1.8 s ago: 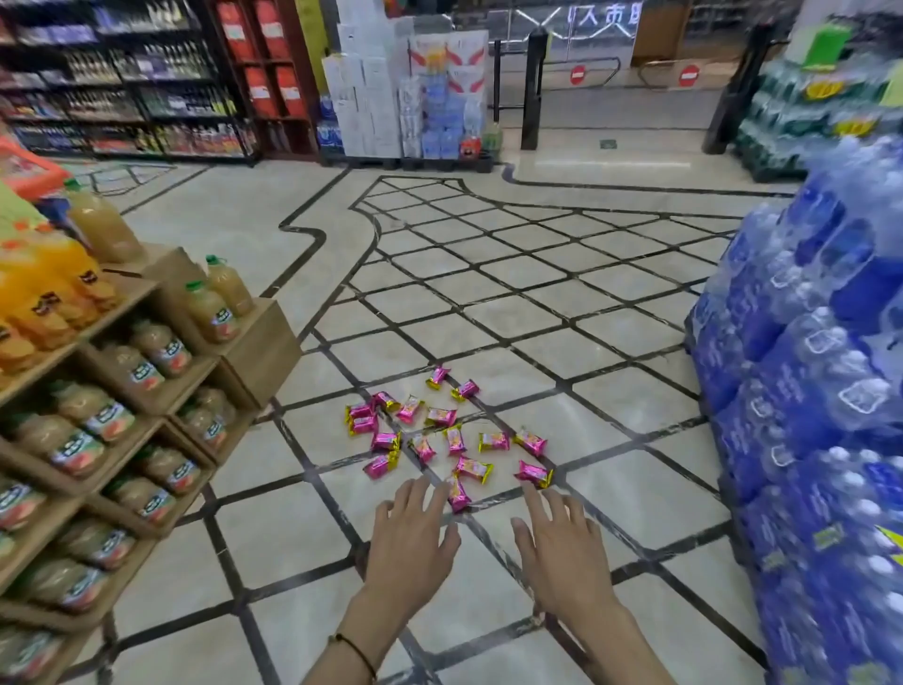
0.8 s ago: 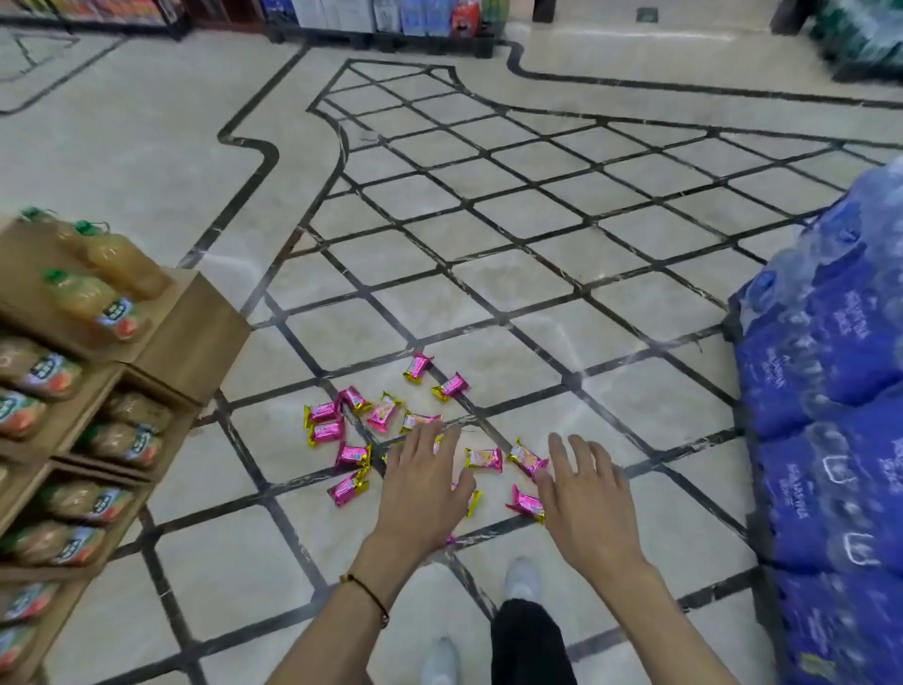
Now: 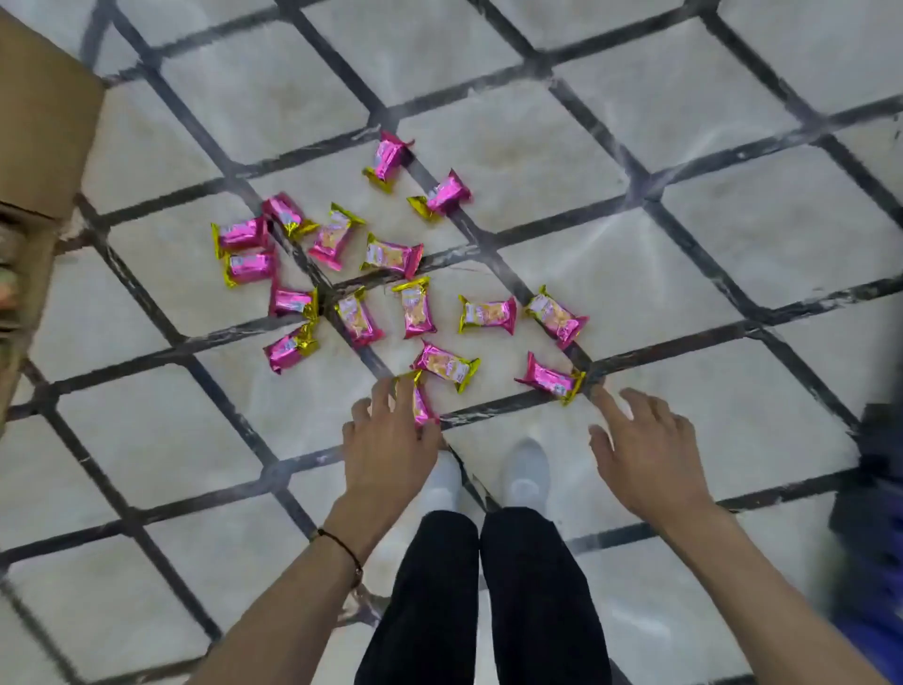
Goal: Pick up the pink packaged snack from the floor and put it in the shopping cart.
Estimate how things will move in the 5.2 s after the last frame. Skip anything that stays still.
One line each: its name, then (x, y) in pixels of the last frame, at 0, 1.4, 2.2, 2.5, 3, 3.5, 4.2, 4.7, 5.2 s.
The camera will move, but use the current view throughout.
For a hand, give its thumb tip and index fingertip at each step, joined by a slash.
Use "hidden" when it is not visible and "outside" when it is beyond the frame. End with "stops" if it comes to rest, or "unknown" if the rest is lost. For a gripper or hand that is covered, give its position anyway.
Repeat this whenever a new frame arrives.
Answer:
pink and gold snack packet: (552, 379) (517, 381) hidden hidden hidden hidden hidden hidden hidden
left hand: (427, 424)/(409, 387) (429, 403)/(415, 374) unknown
right hand: (602, 437)/(603, 398) (509, 388)/(510, 366) unknown

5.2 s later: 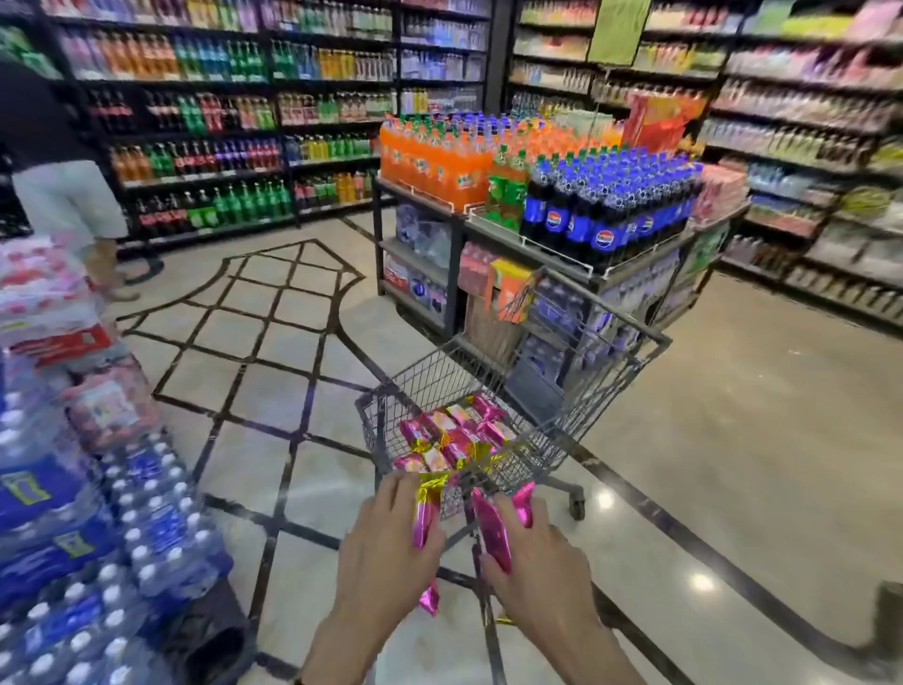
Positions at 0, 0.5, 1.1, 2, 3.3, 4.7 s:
pink and gold snack packet: (426, 530) (457, 403) (460, 360) (439, 404) (448, 351) hidden
pink and gold snack packet: (501, 537) (526, 396) (513, 345) (478, 394) (480, 332) hidden
left hand: (440, 518)/(425, 478) (464, 392)/(448, 372) (465, 360)/(447, 345) (447, 407)/(430, 399) (453, 361)/(440, 356) outside
right hand: (480, 550)/(494, 493) (510, 398)/(521, 369) (506, 351)/(506, 329) (475, 397)/(472, 386) (484, 345)/(475, 340) outside

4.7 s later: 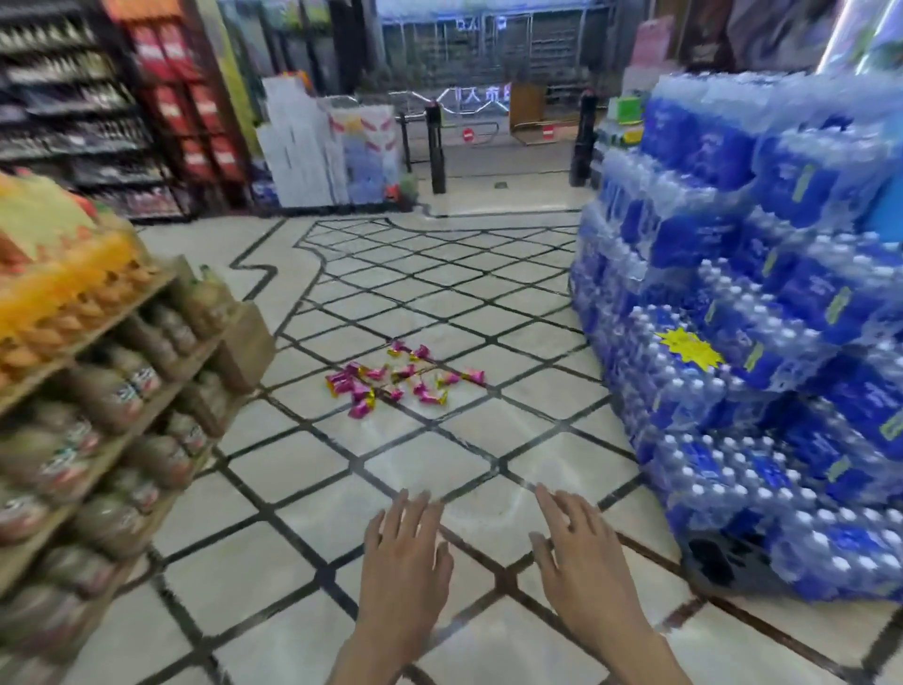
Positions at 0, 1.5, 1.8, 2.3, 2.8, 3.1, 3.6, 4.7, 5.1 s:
pink and gold snack packet: (391, 393) (391, 393) (391, 393) (391, 393) (391, 393) (391, 393) (391, 392) (387, 236) (398, 189)
pink and gold snack packet: (432, 398) (432, 398) (432, 398) (432, 398) (432, 398) (432, 398) (430, 397) (421, 239) (435, 195)
left hand: (443, 564)/(442, 521) (363, 300)/(363, 304) (358, 282)/(359, 272) (376, 284)/(376, 289) (392, 344)/(389, 343) (393, 372)/(386, 370) (396, 389)/(389, 385) (390, 235)/(388, 230) (400, 187)/(398, 183)
right hand: (535, 534)/(540, 485) (435, 302)/(437, 293) (416, 274)/(418, 267) (423, 303)/(424, 300) (428, 363)/(423, 358) (429, 394)/(425, 384) (432, 402)/(423, 390) (416, 238)/(424, 229) (428, 192)/(439, 184)

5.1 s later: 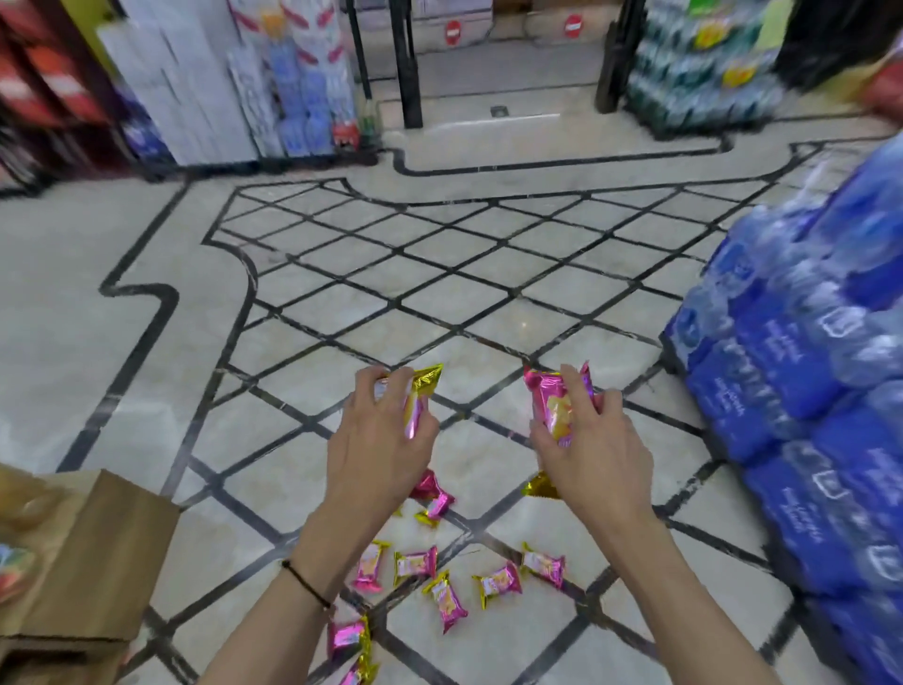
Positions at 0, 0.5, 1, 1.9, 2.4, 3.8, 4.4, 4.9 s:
pink and gold snack packet: (416, 412) (513, 406) outside hidden hidden hidden hidden hidden
pink and gold snack packet: (557, 419) (709, 476) outside hidden hidden hidden hidden hidden
left hand: (425, 406)/(414, 373) (529, 395)/(529, 342) outside unknown
right hand: (537, 415)/(570, 369) (688, 449)/(775, 409) unknown

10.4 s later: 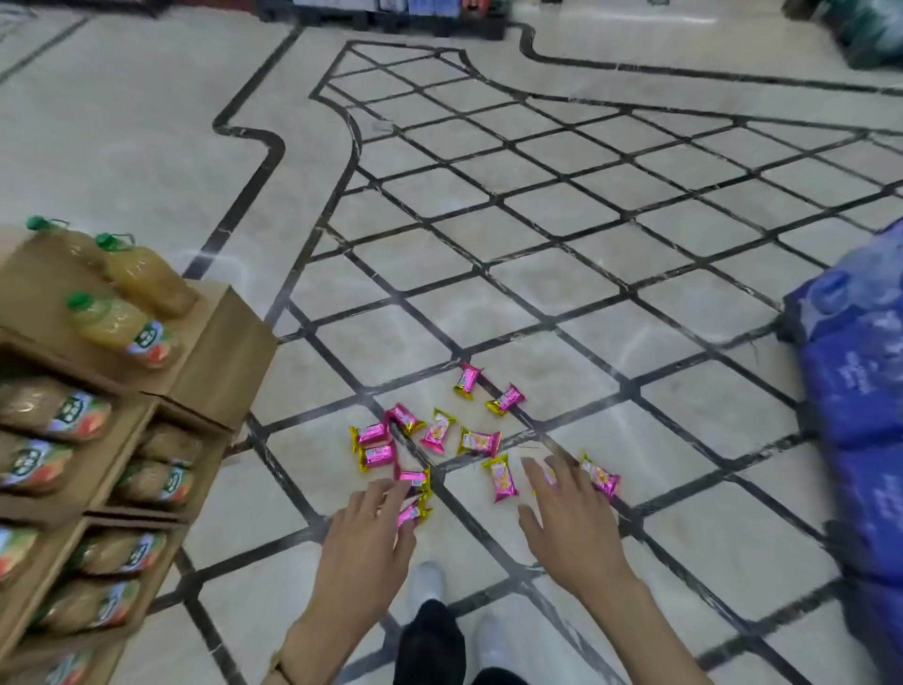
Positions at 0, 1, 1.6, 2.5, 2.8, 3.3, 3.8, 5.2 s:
pink and gold snack packet: (411, 511) (411, 511) (417, 510) (396, 415) (384, 361) (384, 303) (437, 273) hidden
pink and gold snack packet: (501, 477) (501, 477) (497, 479) (500, 420) (513, 370) (538, 299) (616, 282) hidden
left hand: (409, 526)/(410, 491) (417, 519)/(422, 492) (412, 528)/(420, 501) (408, 428)/(400, 391) (400, 375)/(387, 328) (407, 329)/(380, 262) (455, 303)/(439, 230) unknown
right hand: (525, 517)/(529, 475) (498, 490)/(500, 470) (492, 488)/(493, 467) (488, 433)/(494, 401) (495, 382)/(508, 346) (516, 319)/(539, 268) (588, 295)/(632, 241) unknown

